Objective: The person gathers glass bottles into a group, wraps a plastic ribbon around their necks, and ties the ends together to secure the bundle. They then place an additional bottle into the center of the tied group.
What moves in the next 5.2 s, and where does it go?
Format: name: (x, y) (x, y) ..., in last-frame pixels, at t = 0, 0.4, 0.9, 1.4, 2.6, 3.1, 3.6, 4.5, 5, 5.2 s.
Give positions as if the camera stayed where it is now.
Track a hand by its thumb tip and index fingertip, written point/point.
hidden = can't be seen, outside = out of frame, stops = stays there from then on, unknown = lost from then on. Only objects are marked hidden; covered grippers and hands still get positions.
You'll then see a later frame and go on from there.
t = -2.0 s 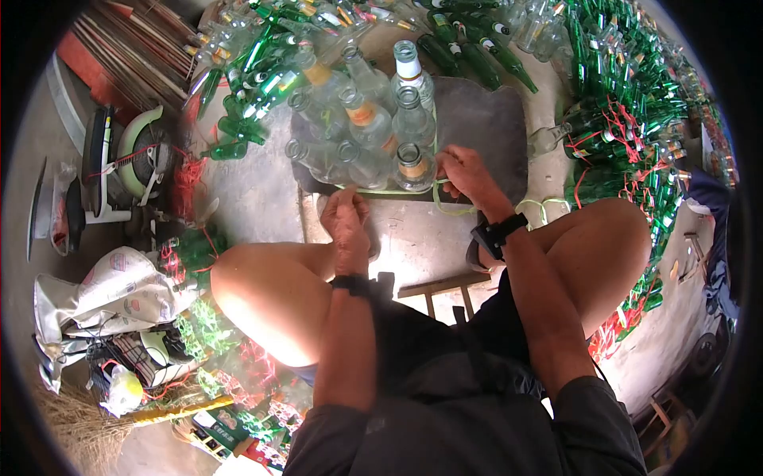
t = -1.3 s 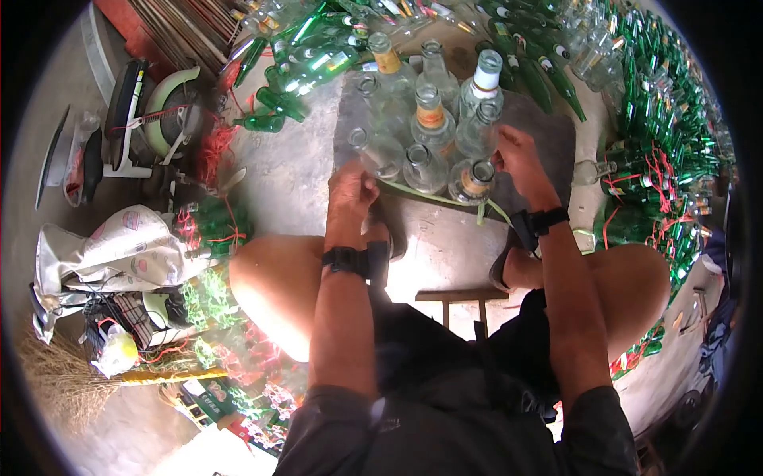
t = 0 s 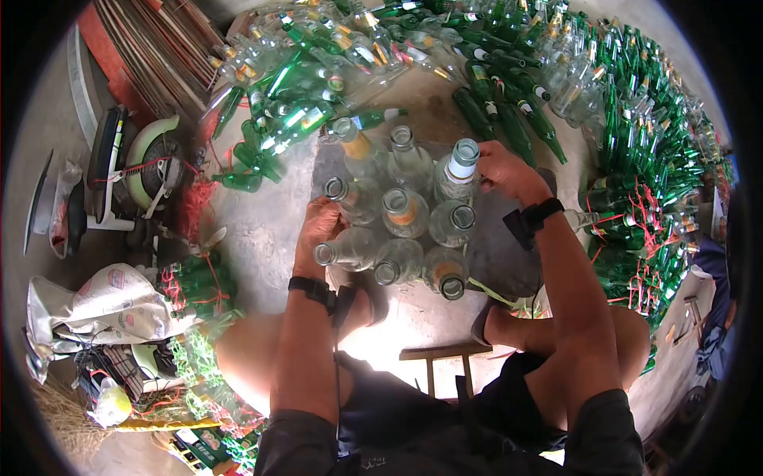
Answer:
light green plastic ribbon: (479, 286) (485, 291) (486, 291) (489, 293) (455, 271) (455, 263) (457, 279) stops
left hand: (350, 191)/(351, 194) (356, 195)/(362, 189) (340, 195)/(346, 182) (356, 187)/(360, 183) (342, 219)/(345, 208) (334, 261)/(329, 252) (391, 298)/(364, 273) (407, 273)/(395, 253) (400, 284)/(387, 264) (400, 288)/(387, 266)
right hand: (462, 161)/(457, 167) (449, 159)/(449, 168) (446, 166)/(439, 161) (445, 165)/(438, 155) (466, 174)/(466, 183) (518, 199)/(517, 198) (535, 148)/(551, 141) (401, 152)/(414, 134) (406, 145)/(412, 125) (412, 141)/(416, 123)

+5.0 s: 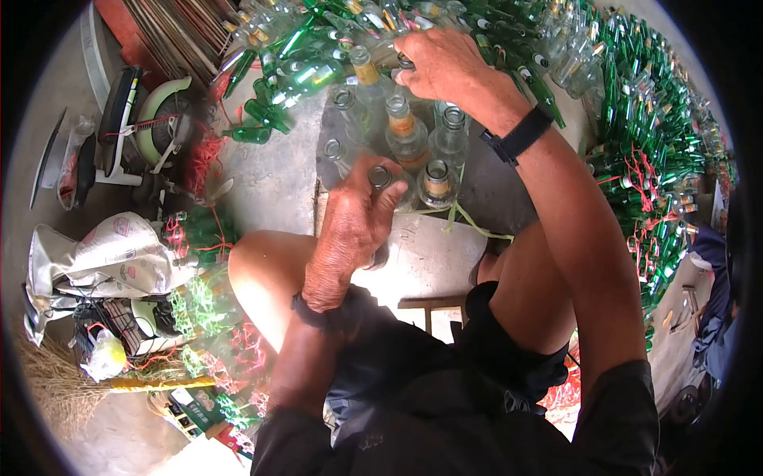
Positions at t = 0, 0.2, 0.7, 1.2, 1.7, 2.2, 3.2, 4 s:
left hand: (401, 185)/(389, 166) (401, 189)/(389, 168) (399, 193)/(388, 174) (397, 195)/(390, 176) (397, 196)/(388, 174) (399, 196)/(389, 174) (410, 176)/(372, 116) (408, 176)/(383, 115)
right hand: (408, 73)/(413, 59) (413, 70)/(417, 57) (413, 68)/(417, 47) (407, 69)/(413, 45) (393, 118)/(407, 98) (388, 130)/(398, 119) (513, 68)/(520, 67) (578, 158)/(590, 150)

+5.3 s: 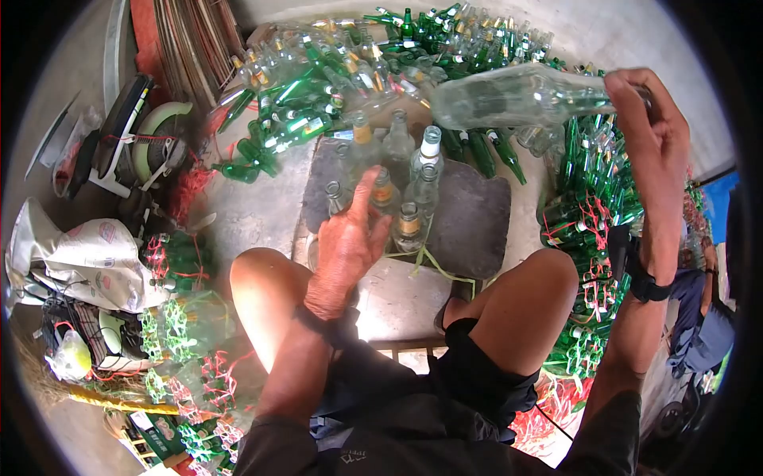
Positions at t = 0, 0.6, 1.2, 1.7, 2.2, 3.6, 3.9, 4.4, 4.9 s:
clear unlabeled glass bottle: (525, 98) (406, 131) (393, 132) (388, 143) (384, 148) (382, 151) (381, 150) (387, 154) (387, 154)
right hand: (608, 81)/(607, 89) (426, 90)/(452, 85) (395, 97)/(414, 90) (384, 122)/(397, 115) (376, 129)/(391, 121) (383, 154)/(392, 138) (384, 155)/(385, 132) (446, 163)/(449, 156) (532, 282)/(540, 268)

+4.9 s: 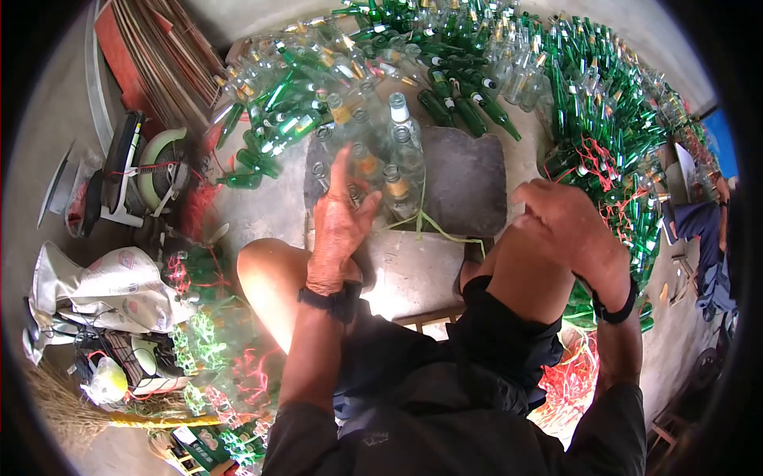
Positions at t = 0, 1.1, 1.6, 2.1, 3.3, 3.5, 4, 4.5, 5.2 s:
light green plastic ribbon: (421, 215) (420, 217) (421, 215) (422, 219) (391, 186) (386, 190) (385, 184) stops
left hand: (375, 197)/(346, 147) (398, 235)/(387, 214) (406, 231)/(392, 205) (404, 220)/(381, 189) (402, 197)/(385, 170) (402, 198)/(381, 167) (402, 188)/(391, 173) (402, 189)/(390, 171) (398, 186)/(386, 168)
right hand: (522, 220)/(527, 204) (435, 232)/(441, 226) (428, 225)/(436, 227) (434, 227)/(436, 229) (406, 187)/(415, 187) (396, 182)/(407, 180) (385, 166)/(387, 161) (385, 155)/(403, 147) (408, 185)/(412, 179)

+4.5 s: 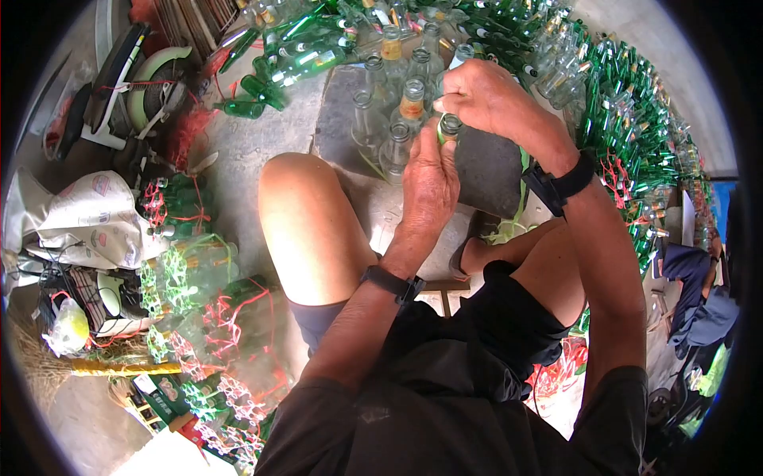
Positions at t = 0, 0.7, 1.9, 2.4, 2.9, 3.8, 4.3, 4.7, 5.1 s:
light green plastic ribbon: (446, 136) (446, 136) (449, 147) (484, 149) (512, 114) (532, 114) (553, 140) (581, 147) (599, 143)
left hand: (450, 146)/(440, 123) (448, 142)/(438, 119) (454, 175)/(460, 149) (450, 160)/(457, 155) (438, 156)/(450, 153) (439, 156)/(451, 161) (453, 166)/(459, 158) (460, 169)/(464, 162) (496, 175)/(491, 164)
right hand: (444, 104)/(467, 102) (464, 144)/(471, 138) (460, 182)/(470, 181) (534, 143)/(536, 154) (591, 77)/(578, 75) (623, 102)/(609, 86) (630, 139)/(625, 136) (653, 159)/(644, 167) (652, 176)/(637, 183)

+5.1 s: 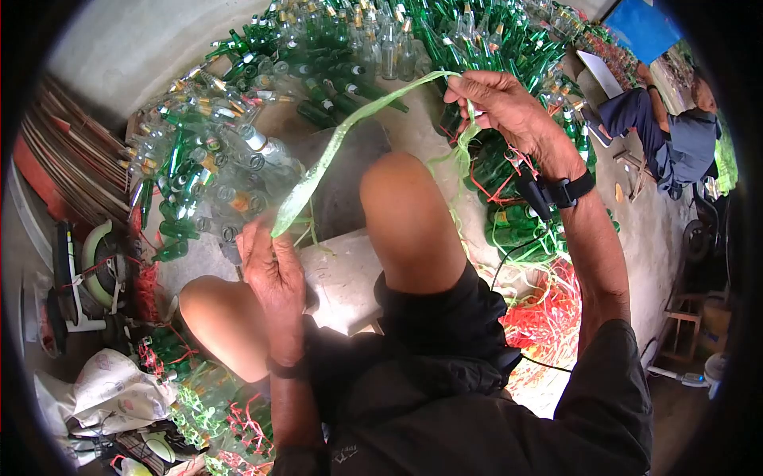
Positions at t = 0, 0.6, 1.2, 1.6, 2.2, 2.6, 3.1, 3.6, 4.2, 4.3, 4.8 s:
light green plastic ribbon: (355, 117) (358, 102) (342, 132) (334, 149) (254, 187) (259, 175) (257, 179) (258, 171) (276, 163) (279, 171) (270, 187)
left hand: (280, 227)/(282, 217) (340, 195)/(337, 199) (360, 209)/(360, 206) (349, 203)/(351, 196) (322, 195)/(325, 224) (329, 198)/(332, 220) (328, 197)/(330, 221) (335, 200)/(336, 205) (335, 216)/(333, 219) (335, 222)/(334, 225) (316, 217)/(319, 225)
right hand: (451, 81)/(450, 101) (424, 130)/(421, 151) (350, 160)/(365, 178) (324, 166)/(337, 180) (348, 182)/(353, 176) (366, 202)/(370, 200) (357, 189)/(359, 196) (341, 191)/(344, 197) (343, 202)/(349, 213) (348, 205)/(353, 218) (360, 189)/(385, 190)

